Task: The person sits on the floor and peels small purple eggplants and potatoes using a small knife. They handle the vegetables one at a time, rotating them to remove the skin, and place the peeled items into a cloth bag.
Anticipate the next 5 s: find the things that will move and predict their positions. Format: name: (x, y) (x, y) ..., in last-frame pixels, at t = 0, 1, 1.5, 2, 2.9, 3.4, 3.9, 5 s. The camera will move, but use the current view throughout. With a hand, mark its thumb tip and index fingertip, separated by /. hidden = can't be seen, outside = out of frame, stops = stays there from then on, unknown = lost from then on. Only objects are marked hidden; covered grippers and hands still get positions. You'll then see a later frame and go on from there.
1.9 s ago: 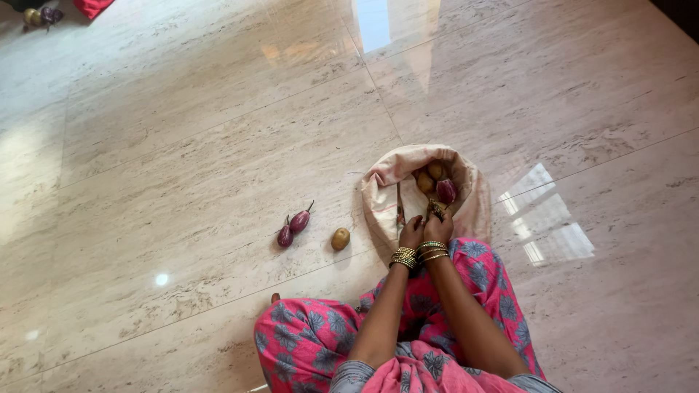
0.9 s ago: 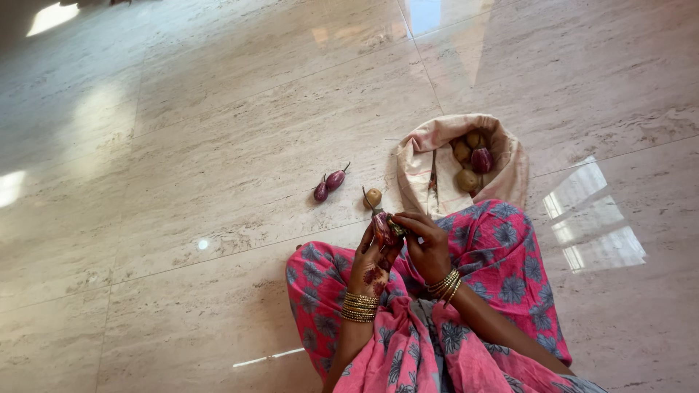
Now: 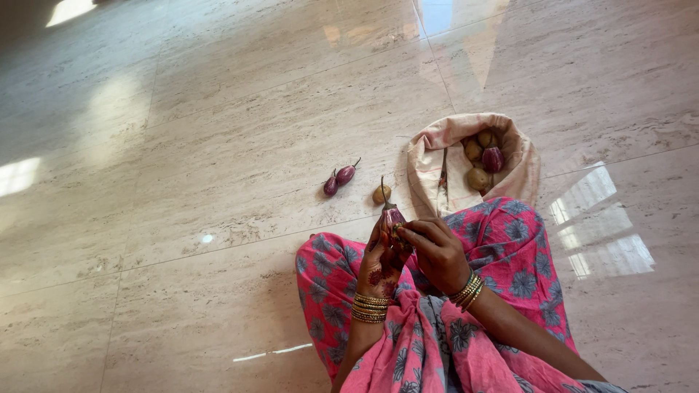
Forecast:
small dark patterned scrubbing cloth: (399, 229) (400, 224) (400, 220) (403, 217) (401, 225) (403, 216) (402, 223) (402, 223)

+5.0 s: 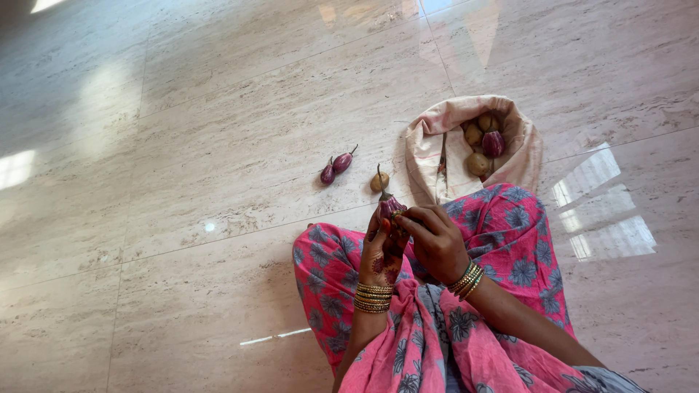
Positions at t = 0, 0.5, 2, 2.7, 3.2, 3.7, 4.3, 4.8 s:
small dark patterned scrubbing cloth: (398, 216) (399, 208) (398, 210) (399, 210) (394, 216) (391, 218) (391, 216) (394, 202)
right hand: (413, 231)/(401, 216) (417, 222)/(404, 207) (414, 223)/(401, 208) (413, 226)/(400, 209) (411, 228)/(397, 213) (408, 233)/(394, 217) (407, 230)/(393, 214) (410, 214)/(397, 199)

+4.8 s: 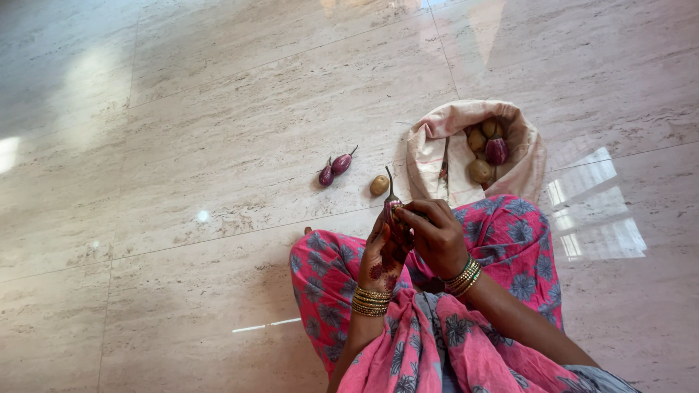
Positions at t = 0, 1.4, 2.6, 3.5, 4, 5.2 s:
left hand: (385, 225)/(394, 205) (385, 221)/(391, 203) (371, 214)/(385, 200) (373, 220)/(389, 210) (362, 219)/(383, 204) (383, 228)/(391, 210)
right hand: (414, 222)/(401, 207) (412, 221)/(399, 207) (413, 228)/(398, 213) (411, 232)/(397, 216) (414, 236)/(394, 220) (408, 224)/(397, 208)

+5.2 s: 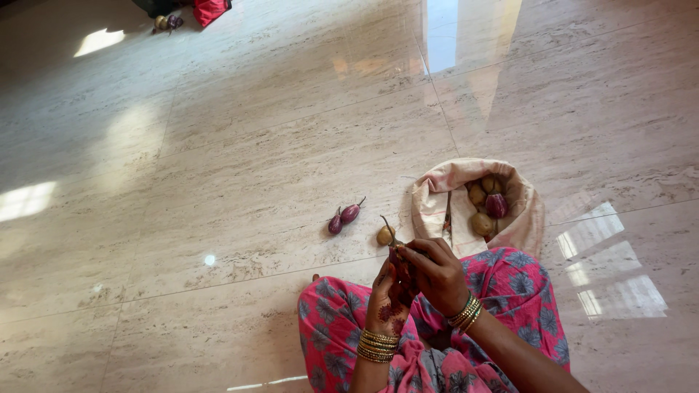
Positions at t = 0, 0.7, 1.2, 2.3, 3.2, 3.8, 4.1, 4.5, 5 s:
left hand: (389, 266)/(398, 250) (386, 259)/(394, 242) (387, 259)/(395, 242) (384, 258)/(391, 239) (389, 267)/(392, 250) (385, 266)/(396, 252) (376, 260)/(388, 249) (388, 266)/(393, 250) (378, 259)/(390, 246)

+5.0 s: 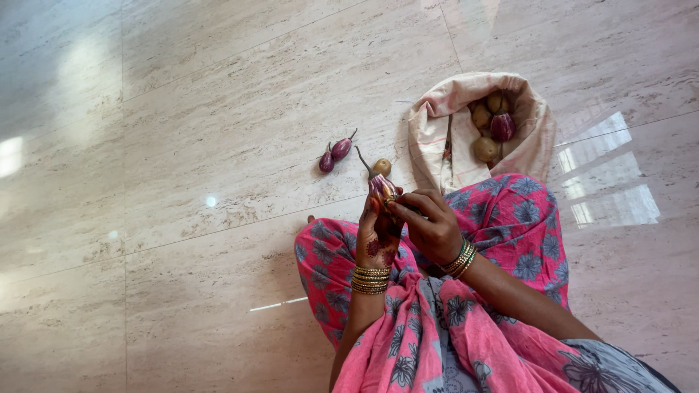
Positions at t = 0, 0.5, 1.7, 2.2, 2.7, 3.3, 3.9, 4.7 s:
small dark patterned scrubbing cloth: (391, 201) (393, 196) (394, 195) (392, 200) (392, 193) (394, 190) (394, 193) (395, 186)
right hand: (407, 213)/(392, 201) (408, 209)/(395, 195) (408, 208)/(396, 195) (409, 212)/(393, 199) (406, 207)/(393, 193) (409, 203)/(396, 188) (410, 207)/(395, 192) (412, 197)/(398, 184)

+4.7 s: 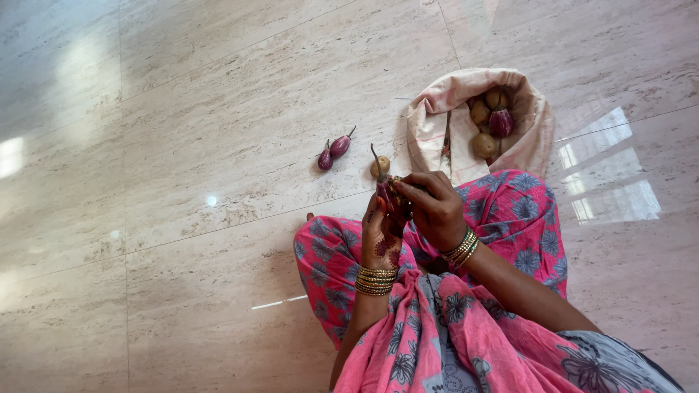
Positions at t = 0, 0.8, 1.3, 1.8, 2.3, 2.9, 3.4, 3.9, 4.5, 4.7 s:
long-stemmed purple eggplant: (387, 194) (379, 185) (384, 196) (361, 177) (357, 173) (350, 161) (350, 170) stops
plump striped purple eggplant: (500, 122) (500, 122) (500, 122) (500, 122) (500, 122) (500, 122) (500, 122) (498, 127) (463, 141) (451, 146)
small dark patterned scrubbing cloth: (394, 182) (387, 191) (390, 187) (423, 166) (396, 178) hidden hidden (510, 114) (493, 127) (470, 135)
left hand: (377, 200)/(389, 183) (373, 197)/(382, 177) (375, 203)/(387, 185) (362, 179)/(361, 176) (368, 176)/(350, 172) (356, 160)/(343, 157) (387, 150)/(381, 151) (479, 118)/(487, 122) (480, 127)/(482, 124) (443, 136)/(445, 135)
right hand: (412, 194)/(398, 181) (404, 203)/(389, 189) (409, 199)/(392, 185) (430, 171)/(422, 157) (401, 178)/(394, 173) (386, 185)/(376, 179) (391, 169)/(384, 156) (510, 119)/(513, 111) (496, 130)/(497, 123) (473, 140)/(467, 133)

